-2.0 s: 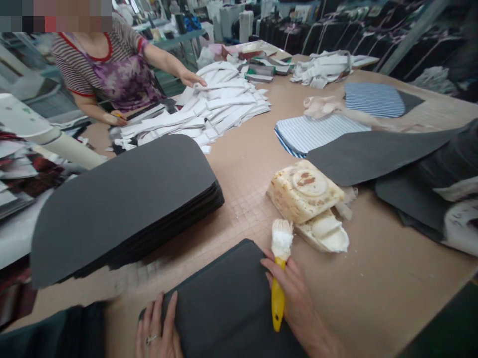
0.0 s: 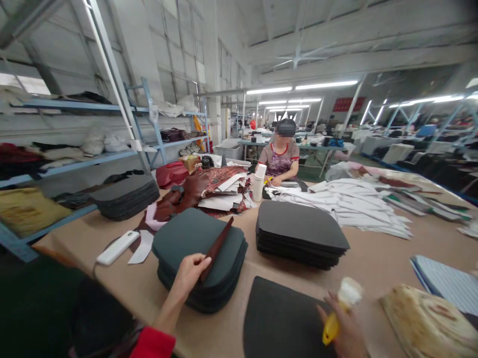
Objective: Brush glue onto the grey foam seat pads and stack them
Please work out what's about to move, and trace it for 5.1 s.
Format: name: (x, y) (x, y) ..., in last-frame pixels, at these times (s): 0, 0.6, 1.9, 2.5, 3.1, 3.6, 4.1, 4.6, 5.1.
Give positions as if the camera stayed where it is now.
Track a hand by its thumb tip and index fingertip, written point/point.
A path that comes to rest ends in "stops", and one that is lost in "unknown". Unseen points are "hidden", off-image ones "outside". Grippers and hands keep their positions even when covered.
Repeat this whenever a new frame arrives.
yellow-handled glue brush: (315, 287) (281, 254) (416, 293) (276, 208) (273, 188) (310, 189) (345, 202) (374, 247) (285, 217)
dark green leather panel: (194, 239) (225, 255) (302, 345) (321, 323) stops
left hand: (211, 256)/(208, 268) (220, 288)/(232, 268) (292, 285)/(299, 268) (294, 236)/(299, 230) (294, 232)/(299, 231) (287, 234)/(298, 230) (285, 232)/(297, 230) (291, 230)/(298, 226) (274, 203)/(273, 205)

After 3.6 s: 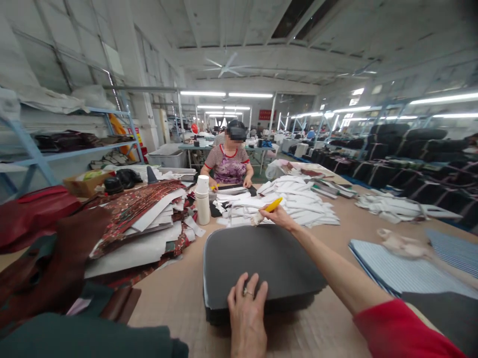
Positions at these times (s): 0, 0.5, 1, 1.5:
yellow-handled glue brush: (267, 210) (308, 219) (380, 306) (250, 299)
left hand: (253, 302)/(267, 284) (250, 294)/(264, 282) (260, 298)/(267, 282) (224, 259)/(224, 254)
right hand: (260, 211)/(262, 215) (304, 219)/(303, 224) (364, 294)/(353, 290) (241, 303)/(239, 304)

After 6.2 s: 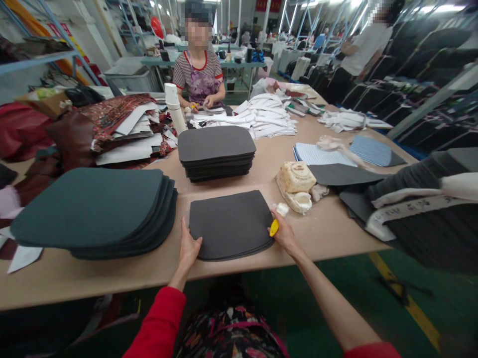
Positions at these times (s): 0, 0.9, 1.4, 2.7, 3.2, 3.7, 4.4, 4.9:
yellow-handled glue brush: (278, 220) (277, 219) (277, 220) (258, 206) (258, 207) (246, 207) (254, 195) (272, 210)
grey foam seat pad: (231, 224) (231, 223) (230, 224) (229, 227) (229, 224) (227, 223) (234, 208) (233, 214)
left hand: (202, 236)/(183, 216) (202, 234)/(184, 215) (199, 234)/(186, 216) (198, 244)/(206, 229) (204, 216)/(208, 202) (223, 210)/(220, 197) (226, 206)/(225, 197) (224, 202)/(223, 192)
right hand: (272, 229)/(270, 211) (274, 229)/(270, 210) (273, 227)/(270, 212) (251, 208)/(251, 203) (249, 212)/(252, 206) (240, 210)/(238, 206) (248, 196)/(247, 192) (264, 210)/(265, 204)

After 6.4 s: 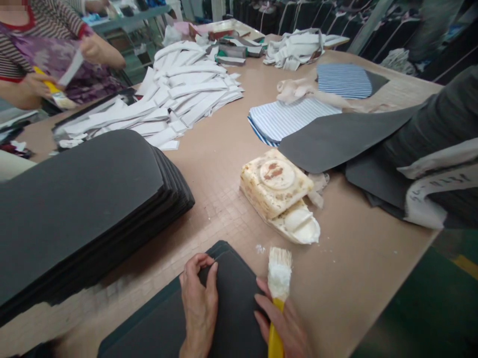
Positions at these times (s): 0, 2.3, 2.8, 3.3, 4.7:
yellow-handled glue brush: (278, 306) hidden hidden (208, 325) hidden
dark green leather panel: hidden hidden hidden outside (142, 353)

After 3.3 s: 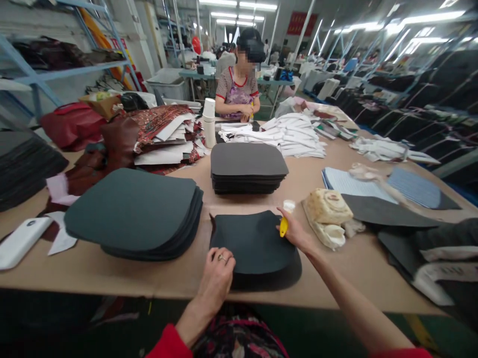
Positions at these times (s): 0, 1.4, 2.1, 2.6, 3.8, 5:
yellow-handled glue brush: (285, 220) (217, 153) (236, 127) (279, 131) (227, 161) (273, 165)
dark green leather panel: (252, 244) (244, 219) stops
grey foam seat pad: (248, 159) (248, 159) (248, 159) (248, 159) (248, 159) (247, 147)
left hand: (228, 269)/(236, 269) (243, 179)/(247, 172) (241, 175)/(247, 170) (235, 173)/(247, 168) unknown
right hand: (279, 225)/(278, 209) (211, 155)/(211, 158) (231, 127)/(233, 131) (273, 130)/(273, 136) (223, 160)/(221, 162) (266, 165)/(266, 164)

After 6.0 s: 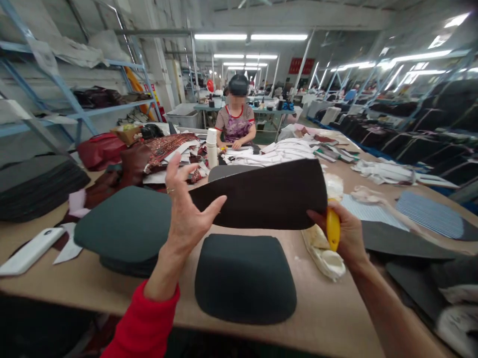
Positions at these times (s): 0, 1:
yellow-handled glue brush: (333, 214) (304, 275)
grey foam seat pad: (261, 196) (244, 269)
left hand: (218, 197)/(200, 173) (212, 275)/(194, 247)
right hand: (308, 215)/(314, 208) (290, 280)/(293, 260)

